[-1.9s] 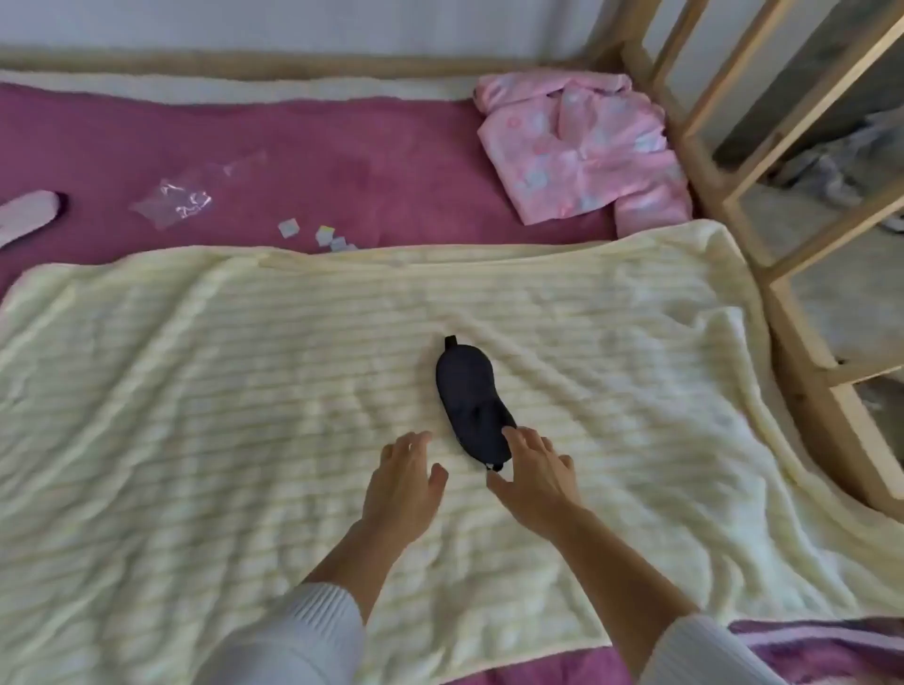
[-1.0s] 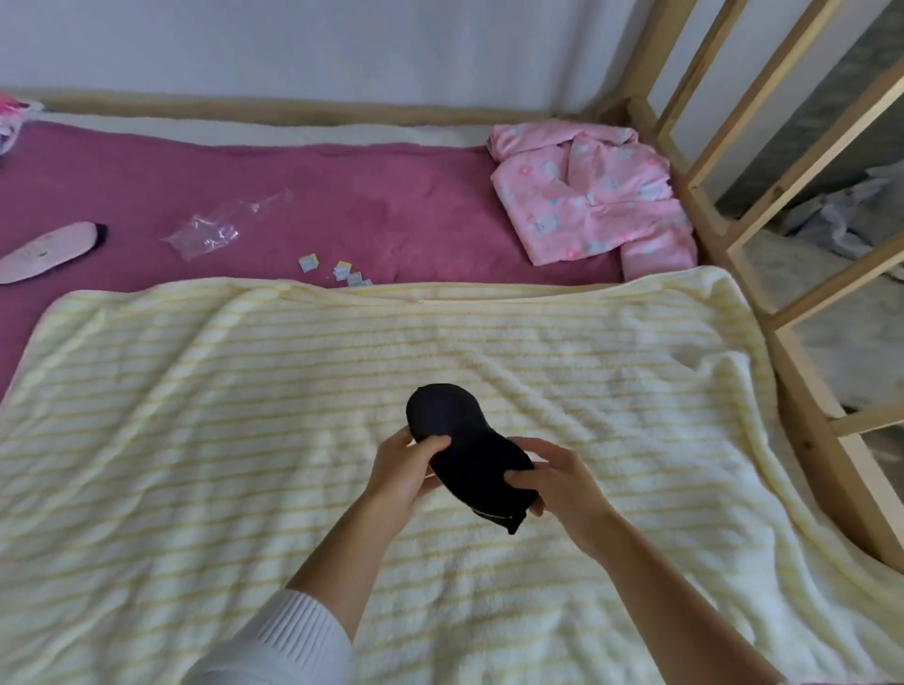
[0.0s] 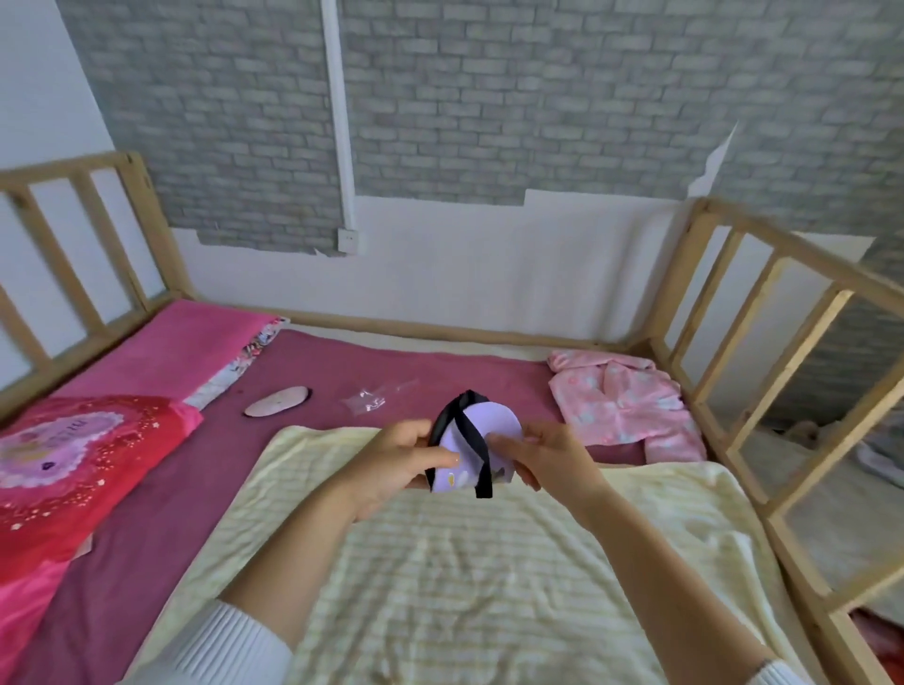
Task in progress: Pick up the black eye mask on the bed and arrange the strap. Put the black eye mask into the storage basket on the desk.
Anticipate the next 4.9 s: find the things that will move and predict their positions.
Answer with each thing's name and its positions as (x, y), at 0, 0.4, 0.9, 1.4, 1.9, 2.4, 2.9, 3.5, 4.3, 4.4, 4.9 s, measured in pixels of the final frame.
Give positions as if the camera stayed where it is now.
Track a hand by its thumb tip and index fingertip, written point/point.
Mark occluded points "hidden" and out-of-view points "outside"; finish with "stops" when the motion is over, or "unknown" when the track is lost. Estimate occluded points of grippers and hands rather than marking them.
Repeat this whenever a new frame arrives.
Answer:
black and lavender eye mask: (473, 445) (439, 429) (423, 460) (444, 453) (445, 428) (403, 403) (285, 444) outside hidden hidden outside
left hand: (458, 458)/(466, 452) (421, 433)/(431, 416) (400, 446)/(426, 431) (421, 435)/(452, 416) (467, 410)/(447, 352) (380, 361)/(381, 357) (248, 447)/(258, 419) outside unknown
right hand: (490, 438)/(513, 459) (458, 455)/(467, 461) (535, 382)/(548, 397) (524, 375)/(528, 346) (452, 380)/(467, 361) (449, 393)/(438, 409) (315, 449)/(320, 465) outside outside outside outside

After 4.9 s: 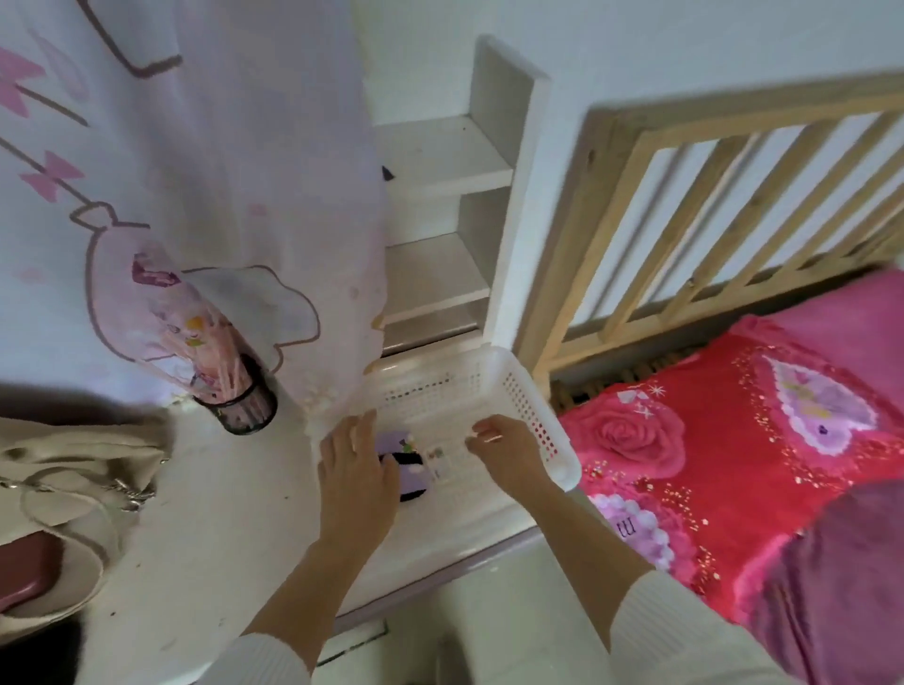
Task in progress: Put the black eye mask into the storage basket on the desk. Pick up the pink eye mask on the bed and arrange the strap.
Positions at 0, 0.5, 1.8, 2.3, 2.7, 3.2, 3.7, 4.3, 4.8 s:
left hand: (385, 460)/(370, 418) (847, 566)/(840, 537) outside outside outside outside outside unknown
right hand: (466, 441)/(472, 432) outside outside outside outside outside unknown

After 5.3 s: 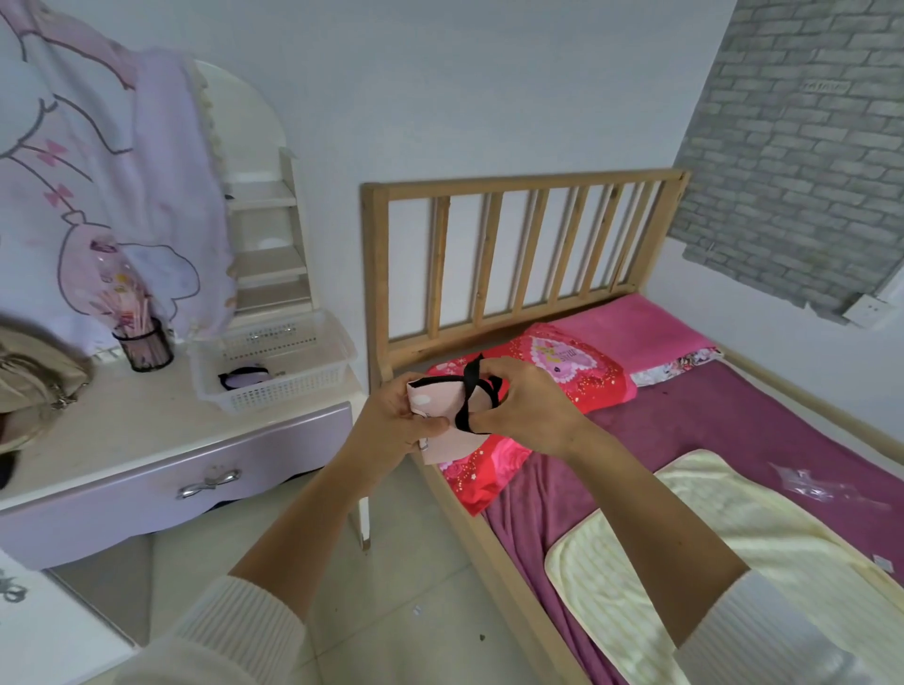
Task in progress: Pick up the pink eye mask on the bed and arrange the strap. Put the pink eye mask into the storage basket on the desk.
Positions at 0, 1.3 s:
pink eye mask: (449, 418) (333, 407)
left hand: (446, 430)/(446, 389) (293, 394)/(296, 399)
right hand: (461, 422)/(465, 396) (346, 405)/(341, 404)

